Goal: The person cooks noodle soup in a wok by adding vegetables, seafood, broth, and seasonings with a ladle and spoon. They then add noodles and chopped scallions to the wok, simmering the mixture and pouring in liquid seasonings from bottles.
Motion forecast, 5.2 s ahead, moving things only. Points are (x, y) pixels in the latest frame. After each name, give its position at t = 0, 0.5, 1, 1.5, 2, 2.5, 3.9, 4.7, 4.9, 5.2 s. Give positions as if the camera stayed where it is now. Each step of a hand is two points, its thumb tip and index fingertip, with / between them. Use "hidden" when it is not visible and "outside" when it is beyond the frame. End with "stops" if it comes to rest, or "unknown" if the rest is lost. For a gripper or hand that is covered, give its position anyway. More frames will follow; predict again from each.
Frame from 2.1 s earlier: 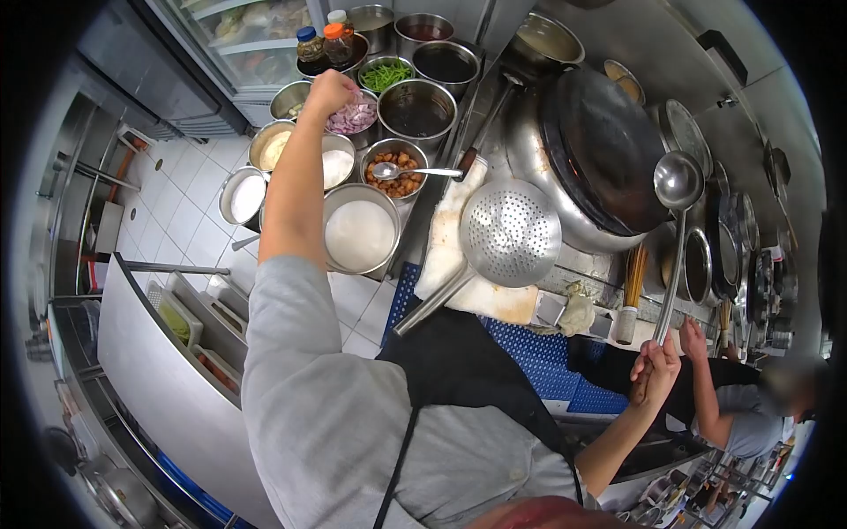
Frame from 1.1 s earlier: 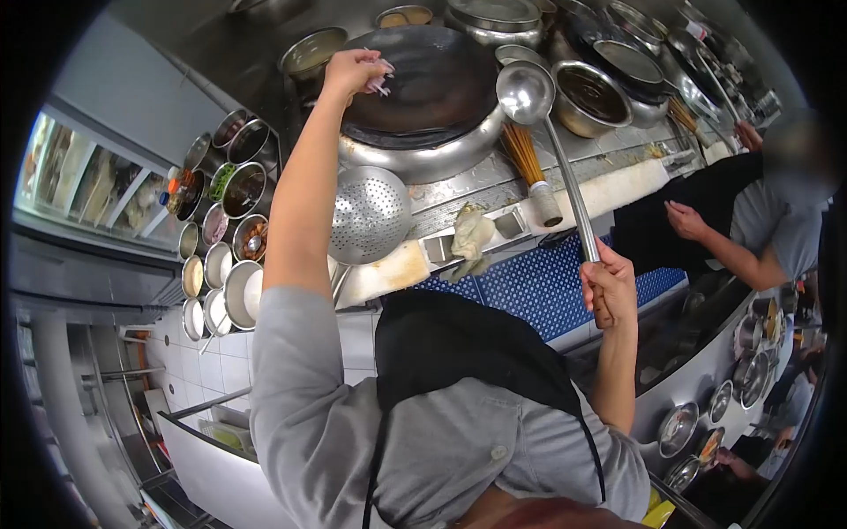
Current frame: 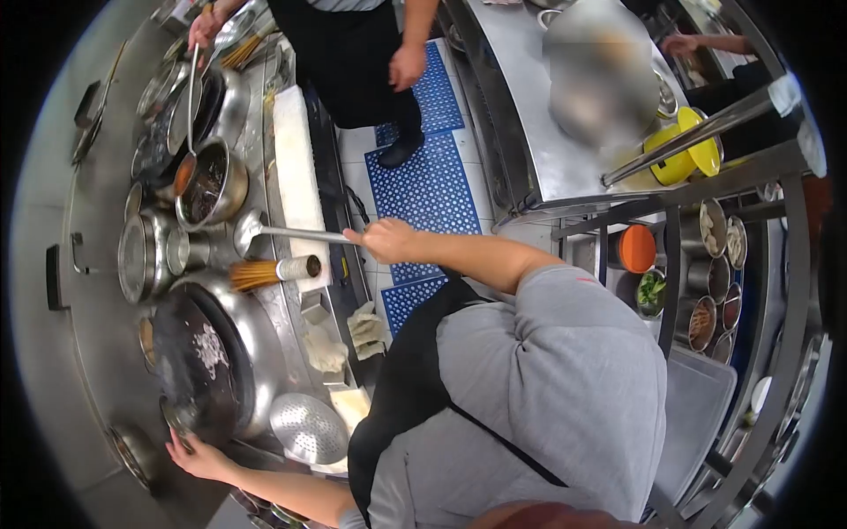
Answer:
steel seafood bowl: (589, 107) (589, 107) (535, 101) (296, 194) (172, 344) (148, 350) (567, 75) (567, 75) hidden hidden
steel vegetable bowl: (618, 55) (618, 55) (618, 55) hidden hidden hidden (605, 36) (302, 164) (184, 323) (165, 373)
left hand: (183, 431)/(172, 433) (213, 432)/(194, 429) (219, 430)/(203, 427) (251, 478)/(234, 477) outside outside (274, 303)/(267, 296) (197, 400)/(172, 397) (219, 443)/(196, 444) (305, 503)/(290, 507)
right hand: (374, 246)/(348, 231) (556, 129)/(535, 134) (556, 125)/(555, 123) (320, 171)/(319, 172) (170, 334)/(167, 328) (153, 335)/(153, 333) (610, 37)/(602, 33) (380, 135)/(370, 128) (214, 277)/(212, 273) (179, 350)/(175, 345)

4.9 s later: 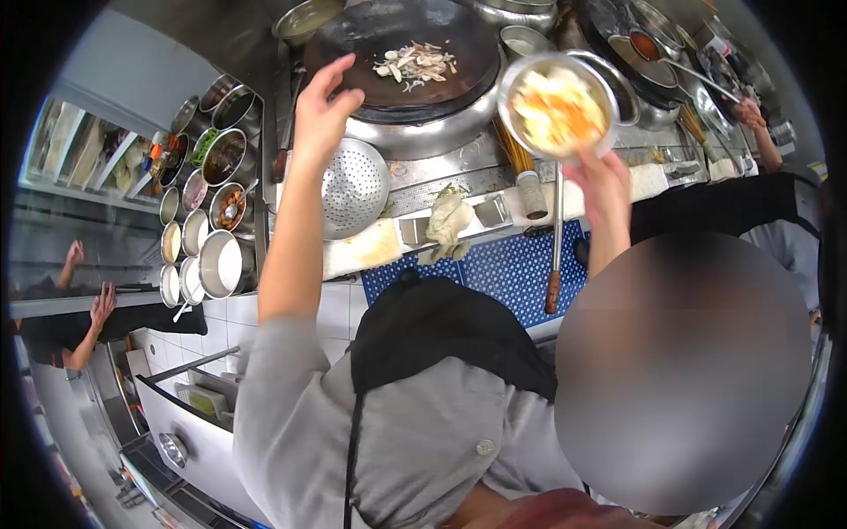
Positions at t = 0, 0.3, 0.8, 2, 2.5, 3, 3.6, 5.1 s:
long steel ladle with wooden handle: (559, 212) (559, 212) (559, 212) (559, 212) (565, 178) (386, 157) (287, 147) (235, 133)
steel vegetable bowl: (557, 106) (433, 25) (472, 23) (675, 419) hidden hidden hidden hidden
white-capped bottle of amber liquid: (167, 146) (167, 146) (167, 146) (167, 146) (167, 146) (167, 146) (163, 149) (126, 258)
left hand: (359, 96)/(351, 58) (269, 211)/(252, 184) (263, 191)/(262, 173) (520, 198)/(531, 170) (264, 230)/(264, 200) (145, 156)/(144, 159) (159, 132)/(151, 134) (139, 248)/(129, 245)
right hand: (583, 145)/(579, 137) (457, 47)/(463, 43) (491, 51)/(491, 59) (615, 318)/(611, 315) (550, 252)/(555, 252) (421, 256)/(425, 253) (313, 217)/(318, 208) (238, 145)/(235, 148)

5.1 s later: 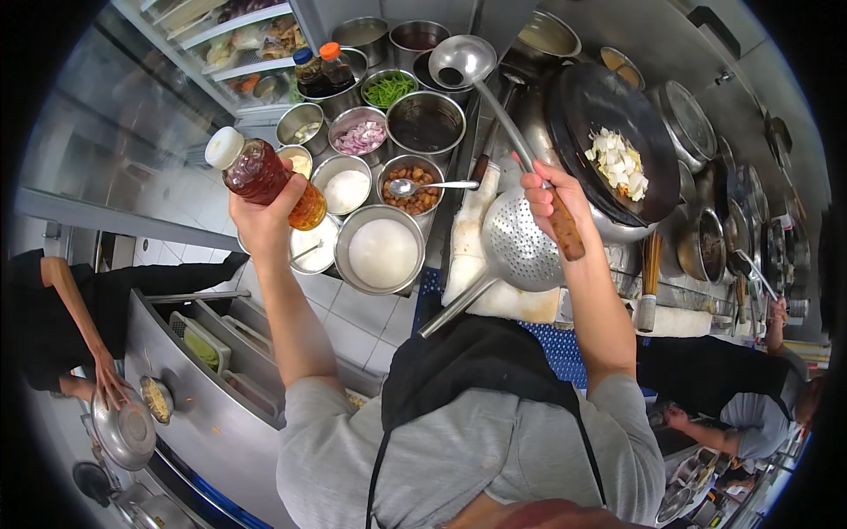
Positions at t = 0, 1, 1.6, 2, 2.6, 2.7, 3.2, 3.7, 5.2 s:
long steel ladle with wooden handle: (510, 130) (710, 212) (732, 253) (697, 215) (664, 215) (665, 216) (674, 236) (691, 228) (707, 250)
white-capped bottle of amber liquid: (265, 179) (595, 138) (619, 130) (558, 132) (379, 9) (369, 14) (347, 54) (365, 54) (365, 54)
left hand: (297, 177)/(271, 157) (597, 162)/(589, 130) (612, 138)/(615, 118) (576, 162)/(544, 115) (399, 16)/outside (389, 18)/(356, 4) (368, 43)/(338, 45) (530, 125)/(524, 100) (639, 324)/(642, 313)
right hand: (539, 162)/(522, 156) (678, 229)/(678, 224) (689, 261)/(684, 248) (673, 246)/(675, 227) (652, 281)/(660, 261) (652, 292)/(661, 272) (662, 322)/(675, 298) (673, 265)/(678, 248) (673, 274)/(676, 252)

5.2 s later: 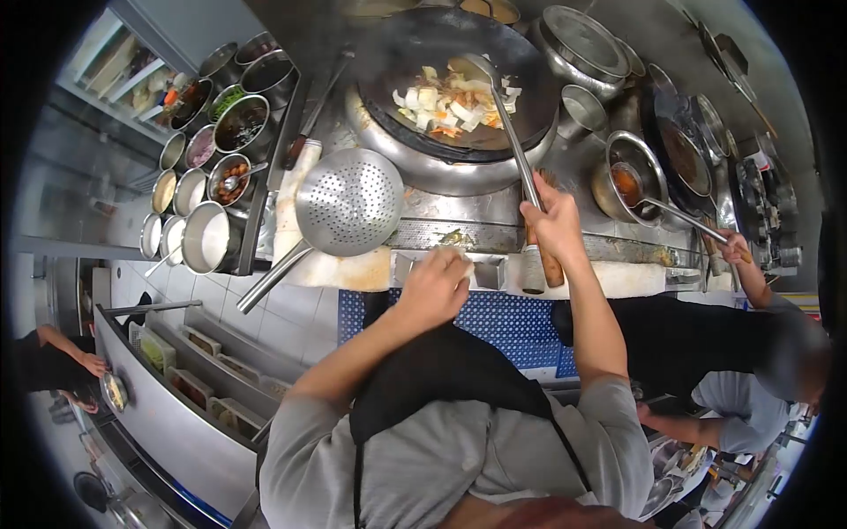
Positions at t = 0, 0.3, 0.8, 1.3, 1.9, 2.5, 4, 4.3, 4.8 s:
long steel ladle with wooden handle: (512, 143) (492, 160) (515, 144) (483, 159) (492, 206) (522, 203) (491, 205) (495, 138) (509, 165)
crumpled off-white cloth: (454, 263) (443, 254) (419, 164) (450, 137) (436, 168) (430, 138) (425, 159) (411, 195) (428, 136)
left hand: (467, 279)/(469, 263) (459, 284)/(453, 250) (402, 137)/(424, 152) (450, 117)/(455, 125) (432, 152)/(442, 156) (429, 123)/(436, 125) (426, 135)/(432, 138) (417, 185)/(418, 179) (428, 125)/(432, 128)
right hand: (524, 205)/(532, 176) (517, 228)/(521, 193) (531, 201)/(536, 177) (503, 213)/(509, 179) (542, 297)/(540, 250) (559, 276)/(564, 230) (534, 294)/(535, 248) (514, 210)/(529, 167) (511, 258)/(533, 218)

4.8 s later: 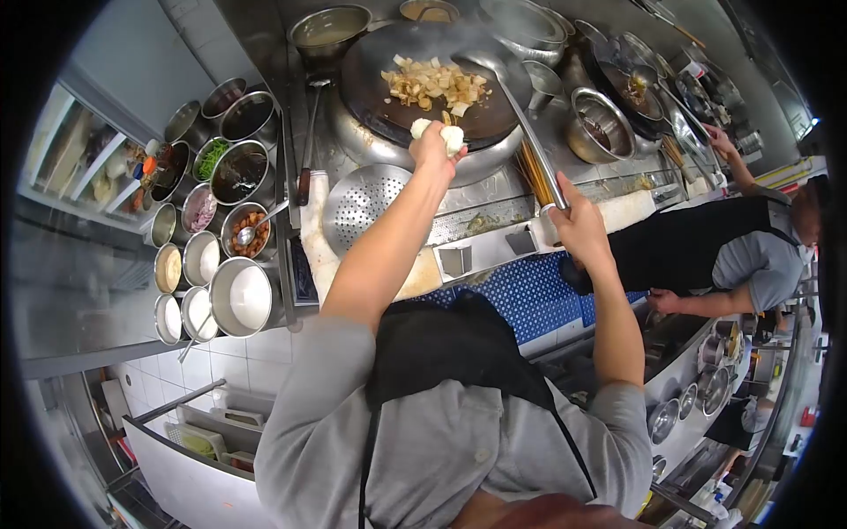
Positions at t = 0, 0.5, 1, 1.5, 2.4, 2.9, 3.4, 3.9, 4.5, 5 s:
long steel ladle with wooden handle: (529, 139) (504, 73) (366, 16) (377, 13) (502, 116) (421, 25) (356, 29) (432, 17) (522, 122) (486, 99)
crumpled off-white cloth: (441, 135) (412, 185) (358, 379) (403, 441) (340, 381) (348, 381) (410, 445) (374, 321) (493, 246) (493, 253)
left hand: (442, 125)/(444, 126) (420, 166)/(425, 166) (347, 366)/(351, 350) (403, 428)/(405, 431) (351, 378)/(346, 376) (356, 375)/(349, 374) (408, 440)/(402, 442) (385, 326)/(373, 295) (501, 266)/(496, 233) (494, 176)/(488, 142)
right hand: (555, 212)/(560, 175) (541, 138)/(537, 111) (376, 33)/(382, 36) (397, 7)/(400, 9) (528, 174)/(527, 148) (449, 58)/(443, 43) (352, 25)/(358, 24) (464, 14)/(437, 24) (531, 170)/(535, 145) (510, 138)/(503, 117)

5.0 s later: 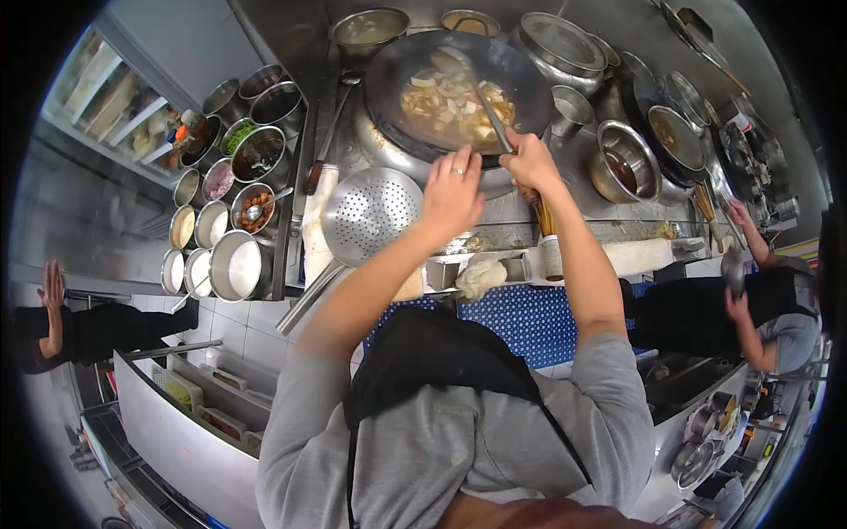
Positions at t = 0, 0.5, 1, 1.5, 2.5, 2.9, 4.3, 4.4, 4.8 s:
long steel ladle with wooden handle: (491, 116) (515, 154) (500, 149) (489, 167) (510, 112) (488, 125) (560, 243) (553, 245) (545, 251)
left hand: (483, 196)/(480, 161) (477, 157)/(470, 155) (490, 158)/(472, 155) (485, 160)/(473, 157) (393, 301)/(400, 299) (332, 393)/(334, 395) (364, 329)/(360, 328) (386, 320)/(381, 319) (463, 313)/(454, 316)
right hand: (509, 160)/(509, 138) (546, 217)/(546, 181) (514, 219)/(529, 194) (501, 263)/(521, 227) (510, 147)/(517, 131) (503, 184)/(509, 155) (551, 314)/(568, 293) (550, 318)/(561, 301) (514, 380)/(511, 387)

